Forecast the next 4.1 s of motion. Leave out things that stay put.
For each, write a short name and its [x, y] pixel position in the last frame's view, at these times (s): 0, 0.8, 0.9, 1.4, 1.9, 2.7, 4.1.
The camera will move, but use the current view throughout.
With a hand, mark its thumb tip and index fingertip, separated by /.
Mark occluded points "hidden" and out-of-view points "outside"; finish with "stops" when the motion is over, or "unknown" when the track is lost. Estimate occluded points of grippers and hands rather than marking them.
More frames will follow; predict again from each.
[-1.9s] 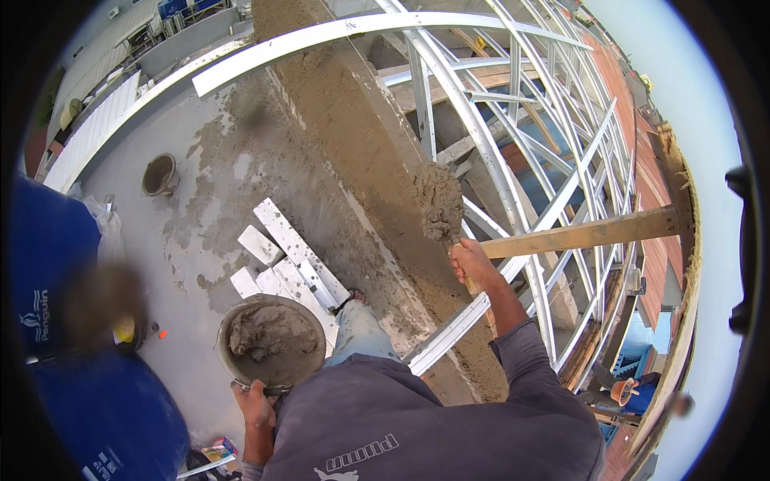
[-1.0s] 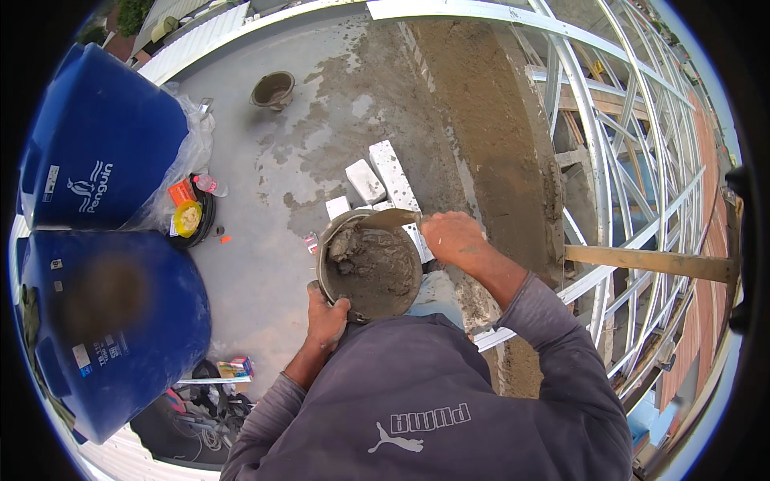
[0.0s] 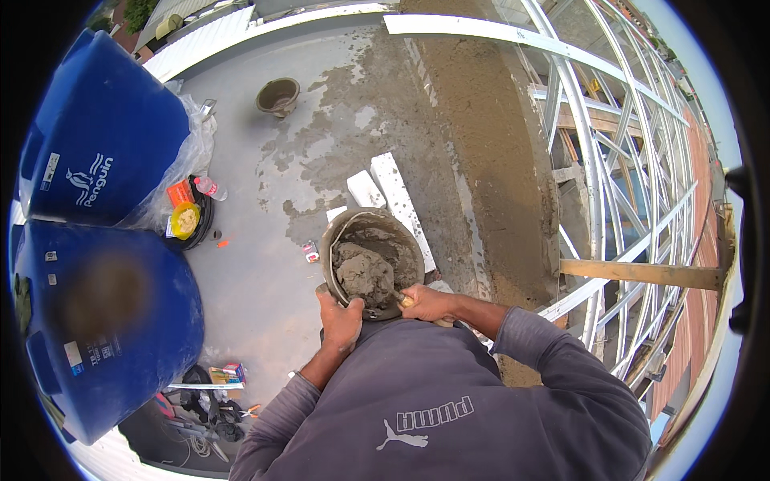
grey mortar bucket: [373, 262] [386, 275] [383, 280] [405, 257] [435, 251] [427, 241] [419, 235]
wooden-handled trowel: [383, 289] [572, 181] [565, 172] [535, 214] [463, 253] [442, 282] [428, 272]
left hand: [357, 300]/[339, 284] [366, 310]/[350, 299] [363, 315]/[348, 305] [378, 284]/[366, 265] [402, 271]/[394, 246] [399, 280]/[384, 252] [396, 267]/[379, 237]
right hand: [402, 317]/[402, 313] [566, 195]/[570, 196] [559, 188]/[563, 188] [548, 258]/[549, 250] [483, 301]/[486, 293] [455, 306]/[461, 301] [423, 292]/[426, 295]

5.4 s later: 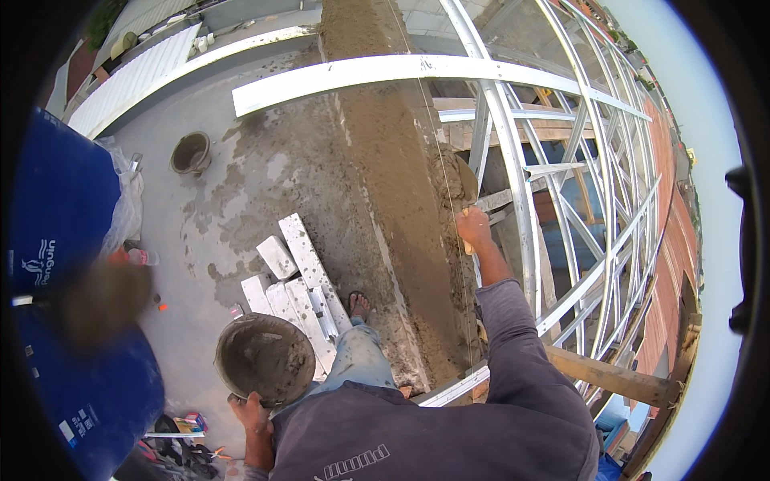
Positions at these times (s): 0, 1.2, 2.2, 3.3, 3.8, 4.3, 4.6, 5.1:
grey mortar bucket: [265, 360] [269, 331] [272, 329] [271, 360] [272, 355] [236, 356] [231, 354] [252, 333]
wooden-handled trowel: [462, 200] [475, 300] [478, 358] [481, 220] [501, 257] [422, 230] [418, 196] [441, 343]
left hand: [256, 395]/[244, 388] [246, 362]/[231, 353] [251, 360]/[241, 352] [261, 395]/[250, 392] [254, 391]/[243, 383] [215, 378]/[214, 368] [215, 375]/[214, 375] [224, 358]/[224, 353]
right hand: [460, 212]/[468, 215] [481, 314]/[481, 325] [481, 368]/[480, 380] [488, 214]/[486, 222] [504, 268]/[509, 274] [404, 232]/[397, 237] [395, 198]/[393, 207] [427, 344]/[425, 350]

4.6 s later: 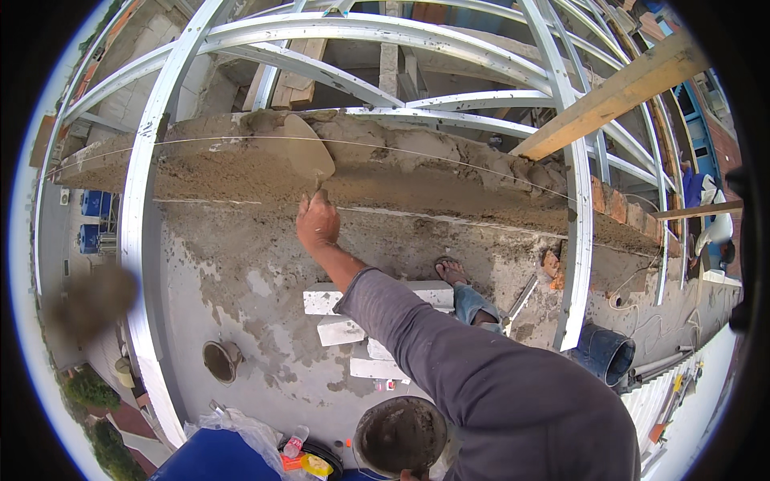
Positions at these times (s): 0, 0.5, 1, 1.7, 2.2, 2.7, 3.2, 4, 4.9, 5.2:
grey mortar bucket: [402, 438] [397, 403] [402, 418] [421, 429] [411, 405] [394, 405] [389, 398] [385, 400] [390, 407] [398, 421]
wooden-handled trowel: [314, 166] [518, 208] [454, 254] [330, 111] [436, 137] [527, 182] [558, 183] [502, 172] [521, 163] [336, 129]
left hand: [409, 466]/[411, 464] [403, 444]/[399, 440] [412, 448]/[405, 447] [438, 461]/[431, 462] [423, 443]/[411, 442] [404, 436]/[400, 434] [395, 433]/[395, 431] [402, 432]/[402, 432] [408, 431]/[412, 434] [411, 439]/[416, 441]
right hand: [305, 197]/[318, 202] [511, 226]/[516, 231] [452, 281]/[459, 281] [355, 109]/[368, 99] [468, 144]/[477, 138] [548, 197]/[553, 192] [578, 203]/[578, 201] [527, 185]/[531, 190] [549, 183]/[543, 174] [381, 152]/[375, 142]

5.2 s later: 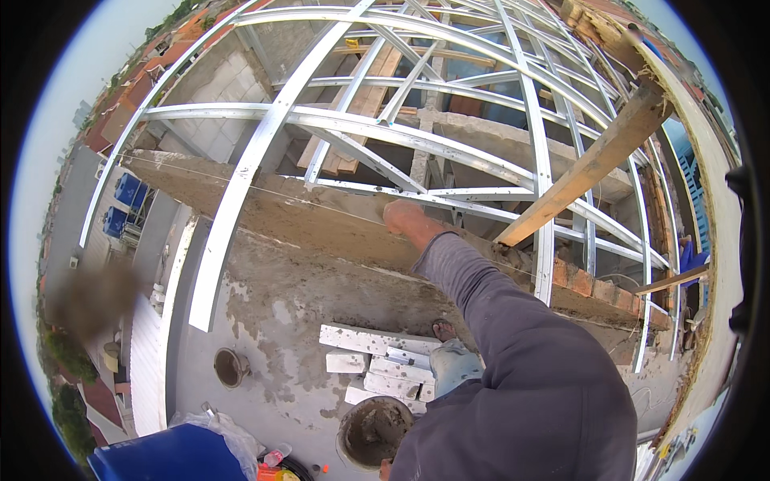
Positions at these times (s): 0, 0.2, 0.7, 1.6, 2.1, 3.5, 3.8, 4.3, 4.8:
grey mortar bucket: [377, 433] [378, 437] [382, 433] [377, 418] [377, 411] [381, 439] [374, 434] [385, 414] [388, 408]
wooden-handled trowel: [373, 210] [331, 193] [354, 206] [489, 255] [529, 270] [456, 275] [510, 291] [412, 388] [406, 379]
left hand: [384, 449]/[388, 454] [388, 449]/[391, 454] [394, 450]/[398, 455] [383, 444]/[384, 448] [380, 441]/[382, 444] [375, 468]/[371, 464] [370, 463]/[360, 458] [377, 444]/[364, 434] [374, 433]/[357, 419]
right hand: [399, 231]/[396, 224] [343, 216]/[344, 212] [373, 214]/[374, 210] [503, 266]/[509, 267] [542, 282]/[543, 276] [449, 290]/[455, 294] [495, 307]/[495, 310] [441, 391]/[443, 387] [438, 400]/[446, 392]

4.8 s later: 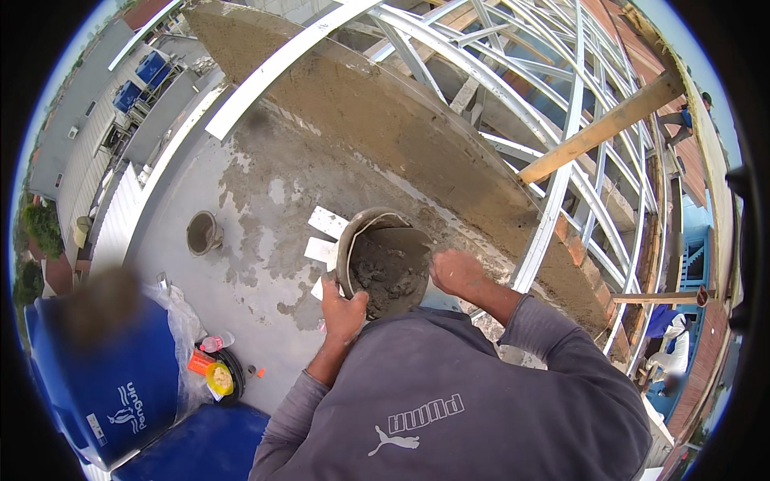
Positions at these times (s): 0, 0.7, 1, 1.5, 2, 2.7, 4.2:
grey mortar bucket: [385, 265] [397, 245] [392, 242] [359, 256] [350, 272] [350, 271] [356, 295]
wooden-handled trowel: [409, 247] [433, 268] [478, 225] [522, 193] [514, 225] [482, 175] [484, 196]
left hand: [360, 292]/[345, 271] [375, 271]/[363, 259] [368, 267]/[355, 258] [342, 287]/[331, 284] [335, 306]/[333, 307] [334, 308]/[335, 312] [348, 333]/[346, 334]
right hand: [435, 278]/[443, 275] [439, 285]/[446, 289] [493, 241]/[495, 245] [530, 212]/[534, 213] [512, 231]/[508, 236] [480, 184]/[476, 190] [480, 211]/[485, 212]

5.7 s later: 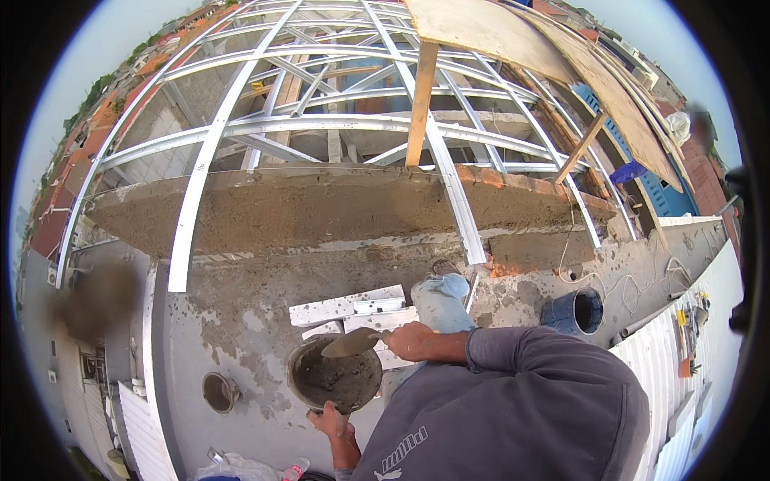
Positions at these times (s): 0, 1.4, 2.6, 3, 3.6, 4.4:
grey mortar bucket: [334, 374] [492, 335] [530, 355] [544, 343] [564, 322] [553, 365]
wooden-handled trowel: [363, 342] [533, 336] [544, 360] [559, 348] [579, 328] [569, 344]
lime green plastic cup: hidden [616, 318] hidden [581, 315] [591, 308] hidden
left hand: [333, 402]/[318, 399] [476, 348]/[462, 335] [531, 366]/[524, 361] [543, 357]/[535, 351] [559, 337]/[553, 329] [545, 387]/[536, 379]
right hand: [394, 347]/[397, 338] [545, 355]/[542, 350] [555, 328]/[562, 326] [583, 312]/[579, 318] [596, 305]/[588, 308] [581, 357]/[580, 349]

